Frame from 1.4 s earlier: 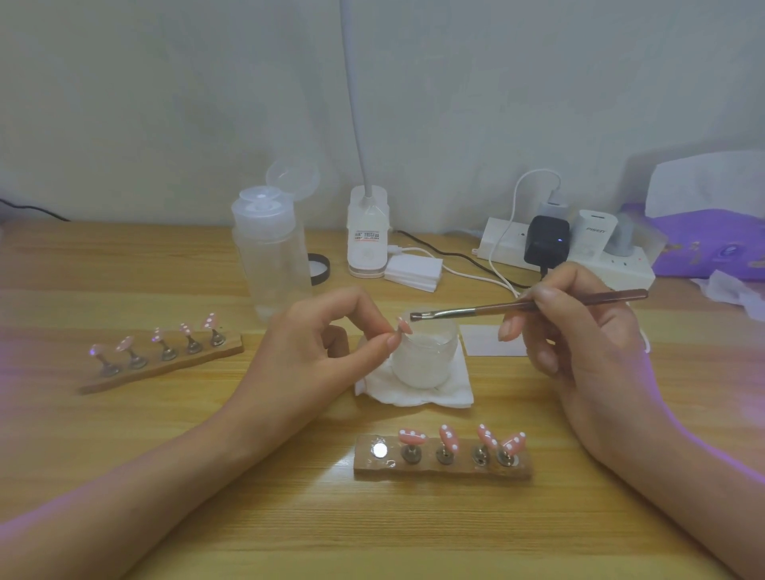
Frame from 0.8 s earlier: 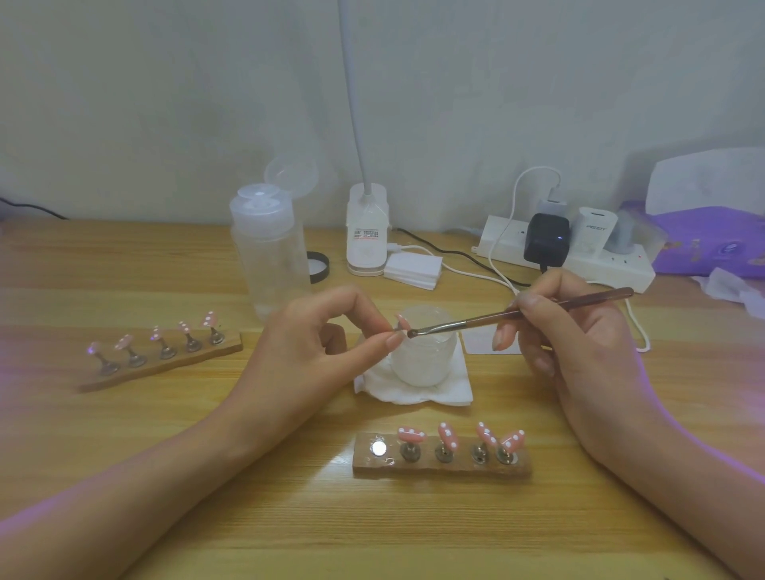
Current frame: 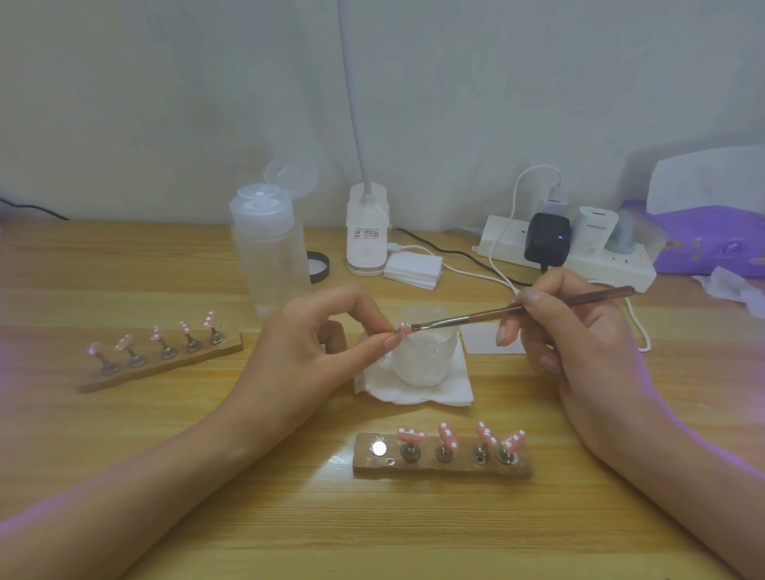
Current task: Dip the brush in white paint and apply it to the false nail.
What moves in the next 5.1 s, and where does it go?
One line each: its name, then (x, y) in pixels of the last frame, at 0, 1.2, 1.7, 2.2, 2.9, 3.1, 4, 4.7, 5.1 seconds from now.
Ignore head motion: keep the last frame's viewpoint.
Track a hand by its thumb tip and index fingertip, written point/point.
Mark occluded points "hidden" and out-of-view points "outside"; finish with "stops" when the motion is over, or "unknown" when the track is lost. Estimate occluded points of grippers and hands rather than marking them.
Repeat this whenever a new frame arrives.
brown-handled nail brush: (522, 309) (524, 302) (529, 297) (527, 310) (529, 308) (530, 308) (536, 305) (521, 292) (503, 303)
pink dotted false nail on metal peg: (403, 330) (404, 330) (402, 329) (399, 327) (376, 434) stops
pink dotted false nail on metal peg: (410, 441) (410, 441) (410, 441) (410, 441) (410, 441) (410, 441) (417, 452) (385, 274) (394, 308)
left hand: (403, 341)/(383, 347) (406, 342)/(384, 347) (401, 339)/(383, 346) (395, 332)/(388, 338) (387, 457)/(388, 441) (387, 454)/(387, 447) (426, 460)/(416, 450) (407, 286)/(389, 283) (398, 316)/(398, 311)
right hand: (527, 287)/(532, 311) (523, 279)/(538, 307) (535, 279)/(540, 304) (524, 284)/(537, 310) (529, 287)/(537, 310) (527, 287)/(538, 309) (534, 285)/(544, 308) (504, 281)/(513, 302) (474, 301)/(488, 320)

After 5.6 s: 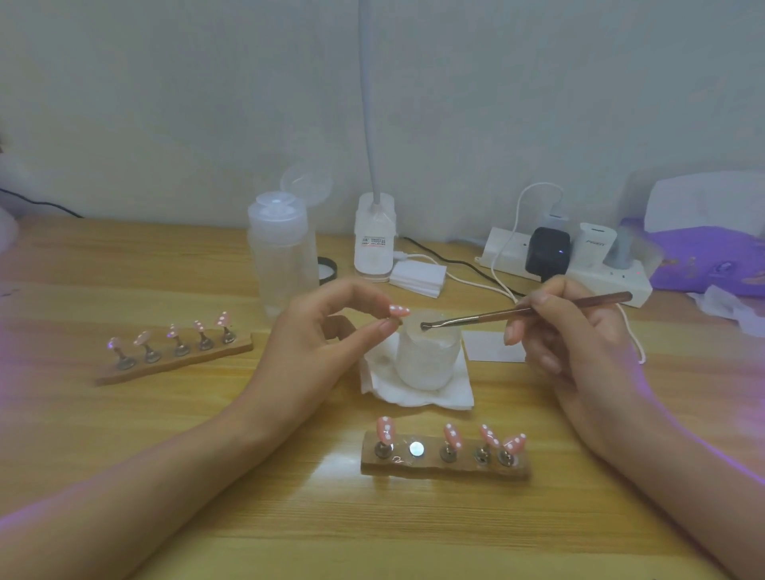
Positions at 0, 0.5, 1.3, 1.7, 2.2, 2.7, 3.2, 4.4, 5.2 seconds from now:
brown-handled nail brush: (527, 311) (528, 311) (520, 317) (519, 314) (513, 316) (518, 312) (518, 317) (533, 317) (598, 324)
pink dotted false nail on metal peg: (398, 312) (407, 326) (409, 332) stops
left hand: (397, 322)/(400, 314) (399, 335)/(394, 338) (399, 336)/(392, 342) (401, 335)/(393, 340) (395, 338)/(393, 341) (396, 338)/(389, 342) stops
right hand: (526, 292)/(538, 314) (543, 291)/(544, 309) (523, 295)/(527, 315) (525, 294)/(532, 317) (512, 294)/(522, 318) (523, 292)/(533, 313) (521, 297)/(526, 318) (530, 299)/(541, 319) (588, 311)/(595, 313)

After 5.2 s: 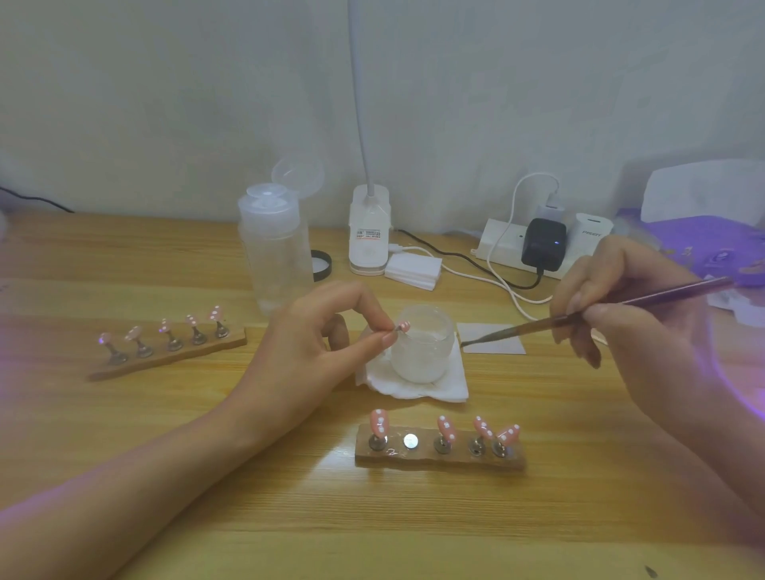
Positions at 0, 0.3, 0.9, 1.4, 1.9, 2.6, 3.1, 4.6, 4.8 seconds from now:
brown-handled nail brush: (592, 315) (511, 305) (513, 309) (505, 309) (512, 310) (529, 308) (529, 310) (537, 308) (543, 298)
pink dotted false nail on metal peg: (402, 328) (402, 327) (402, 327) (402, 326) (400, 325) (417, 285) (432, 435) hidden (391, 439)
pink dotted false nail on metal peg: (445, 433) (445, 433) (445, 433) (445, 433) (445, 433) (445, 433) (445, 433) (427, 454) (417, 368)
wooden magnetic nail holder: (440, 448) (440, 448) (440, 448) (440, 448) (440, 448) (440, 448) (443, 449) (424, 451) (419, 455)
left hand: (393, 337)/(382, 339) (394, 337)/(382, 339) (393, 337)/(383, 341) (395, 337)/(380, 340) (394, 335)/(381, 341) (423, 294)/(419, 294) (437, 449)/(443, 445) (430, 436)/(425, 462) (422, 373)/(421, 378)
right hand: (582, 302)/(588, 304) (524, 288)/(522, 304) (523, 284)/(527, 306) (513, 280)/(517, 308) (521, 285)/(516, 312) (535, 286)/(535, 308) (535, 285)/(535, 308) (544, 282)/(541, 305) (551, 269)/(547, 297)

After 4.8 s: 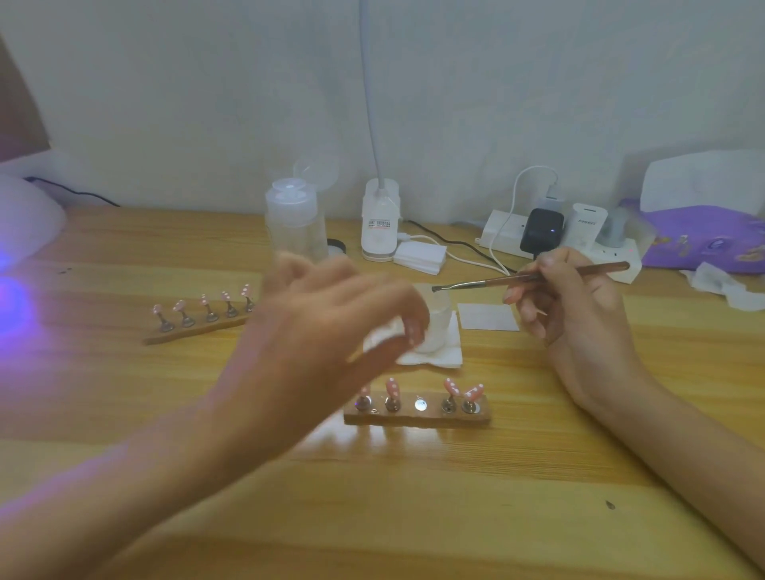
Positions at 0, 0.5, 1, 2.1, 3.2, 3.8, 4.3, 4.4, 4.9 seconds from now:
brown-handled nail brush: (530, 277) (493, 270) (487, 281) (506, 284) (495, 285) (491, 285) (499, 286) stops
pink dotted false nail on metal peg: (414, 331) (386, 259) (388, 287) (399, 294) (406, 302) stops
left hand: (415, 332)/(415, 337) (398, 268)/(396, 269) (390, 296)/(395, 291) (395, 304)/(390, 300) (398, 312)/(389, 311) (397, 313)/(388, 314) (399, 313)/(390, 314) (400, 314)/(389, 315) (404, 314)/(396, 314)
right hand: (538, 252)/(532, 276) (479, 254)/(480, 277) (474, 264)/(476, 287) (512, 262)/(504, 280) (504, 262)/(500, 284) (509, 259)/(500, 283) (511, 262)/(507, 284) (510, 254)/(509, 281) (507, 265)/(501, 285)

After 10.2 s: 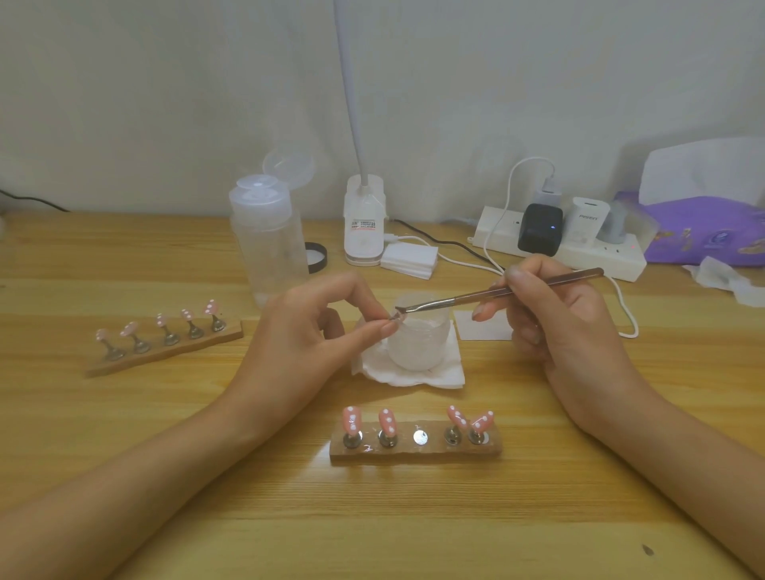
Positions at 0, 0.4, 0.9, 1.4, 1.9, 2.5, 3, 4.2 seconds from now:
brown-handled nail brush: (500, 292) (503, 293) (507, 289) (503, 292) (552, 272) (558, 285) (583, 271) (502, 297)
right hand: (511, 267)/(506, 292) (509, 265)/(507, 290) (519, 265)/(514, 290) (508, 266)/(508, 290) (551, 248)/(563, 270) (556, 268)/(560, 286) (574, 257)/(570, 271) (513, 274)/(513, 295)

